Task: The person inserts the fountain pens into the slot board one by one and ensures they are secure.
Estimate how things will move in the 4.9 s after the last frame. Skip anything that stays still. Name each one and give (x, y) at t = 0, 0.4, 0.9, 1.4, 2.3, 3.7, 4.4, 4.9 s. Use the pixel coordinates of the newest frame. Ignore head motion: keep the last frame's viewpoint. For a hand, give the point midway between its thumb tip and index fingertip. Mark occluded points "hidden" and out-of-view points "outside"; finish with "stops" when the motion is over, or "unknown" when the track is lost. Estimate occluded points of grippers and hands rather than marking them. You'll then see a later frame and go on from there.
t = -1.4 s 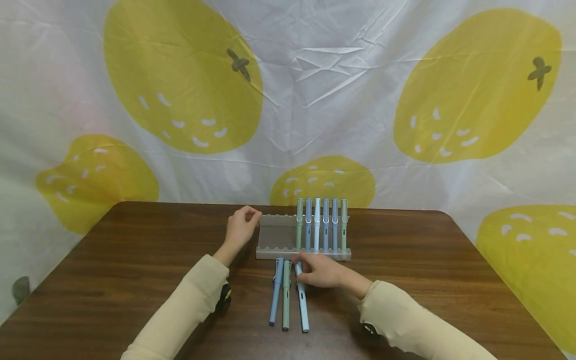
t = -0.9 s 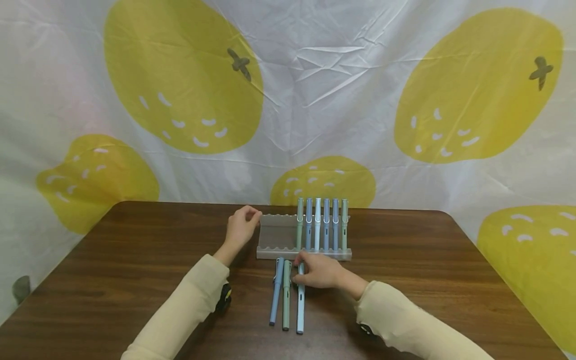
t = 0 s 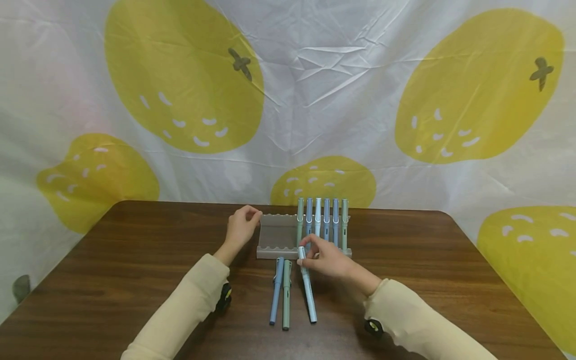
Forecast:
light blue fountain pen: (307, 285) (304, 272) (300, 255) (297, 236) (295, 224) stops
right hand: (302, 249) (302, 238) (300, 224) (299, 210) (300, 203) (294, 207) stops

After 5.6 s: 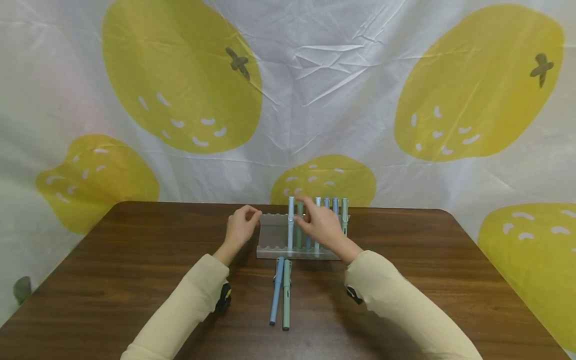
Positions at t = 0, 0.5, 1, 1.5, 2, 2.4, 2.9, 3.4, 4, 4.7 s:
green fountain pen: (287, 294) (287, 294) (287, 294) (287, 294) (313, 298) (317, 303) (316, 306) (319, 303) (318, 293) (307, 265)
right hand: (297, 207) (297, 230) (294, 253) (290, 260) (297, 266) (299, 273) (296, 278) (298, 273) (304, 257) (302, 231)

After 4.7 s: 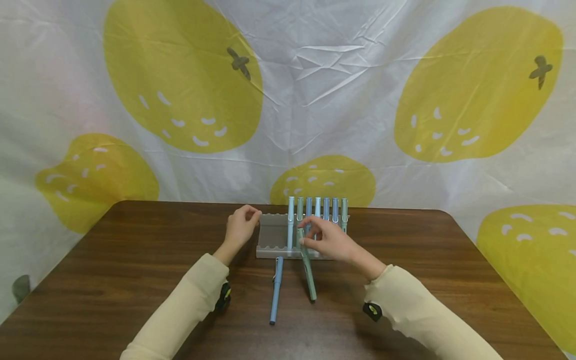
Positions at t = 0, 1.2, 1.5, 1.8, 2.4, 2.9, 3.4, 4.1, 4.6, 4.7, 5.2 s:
green fountain pen: (307, 265) (295, 225) (291, 219) (286, 220) (284, 226) (283, 224) stops
right hand: (301, 231) (297, 198) (295, 196) (294, 200) (289, 207) (286, 204) stops

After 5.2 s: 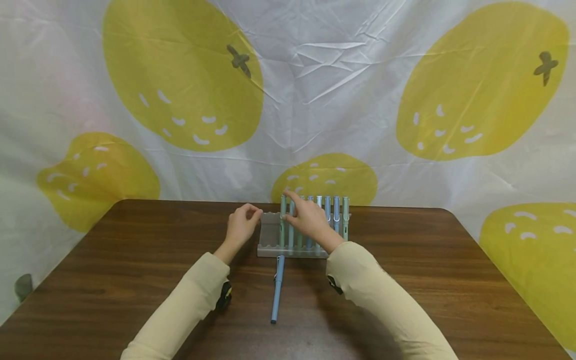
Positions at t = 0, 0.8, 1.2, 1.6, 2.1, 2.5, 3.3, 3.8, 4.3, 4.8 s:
darker blue fountain pen: (277, 289) (277, 289) (277, 289) (277, 289) (278, 289) (283, 294) (297, 296) (293, 285) (285, 262) (279, 242)
right hand: (286, 202) (287, 220) (288, 242) (286, 254) (283, 257) (285, 261) (287, 264) (283, 252) (281, 231) (281, 214)

